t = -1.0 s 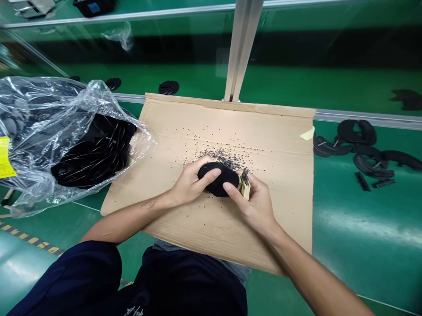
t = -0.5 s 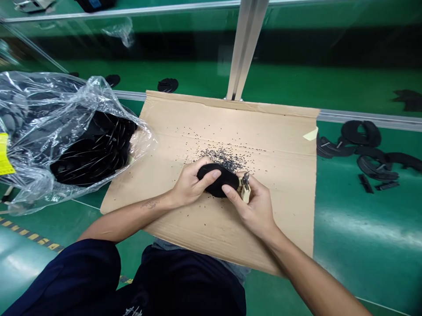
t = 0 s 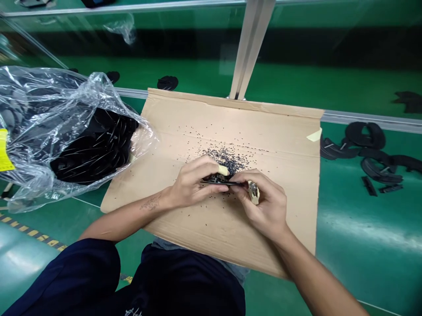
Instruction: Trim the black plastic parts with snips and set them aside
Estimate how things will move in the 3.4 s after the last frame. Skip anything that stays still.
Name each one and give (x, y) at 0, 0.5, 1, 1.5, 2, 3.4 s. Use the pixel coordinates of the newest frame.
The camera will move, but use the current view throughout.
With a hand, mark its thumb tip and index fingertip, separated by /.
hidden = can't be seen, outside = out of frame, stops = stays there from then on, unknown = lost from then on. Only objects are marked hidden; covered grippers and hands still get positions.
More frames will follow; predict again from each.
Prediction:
black oval plastic part: (222, 183) (219, 182) (218, 184) (213, 176) (216, 184) (223, 186)
snips with yellow taped handles: (253, 191) (249, 191) (246, 192) (250, 182) (241, 187) (244, 187)
left hand: (230, 190)/(229, 172) (225, 187)/(231, 170) (223, 189)/(225, 177) (225, 183)/(224, 169) (225, 193)/(230, 182) (214, 177)/(226, 178)
right hand: (233, 183)/(231, 181) (229, 183)/(231, 182) (227, 185)/(228, 184) (238, 177)/(233, 171) (236, 183)/(231, 178) (242, 180)/(234, 174)

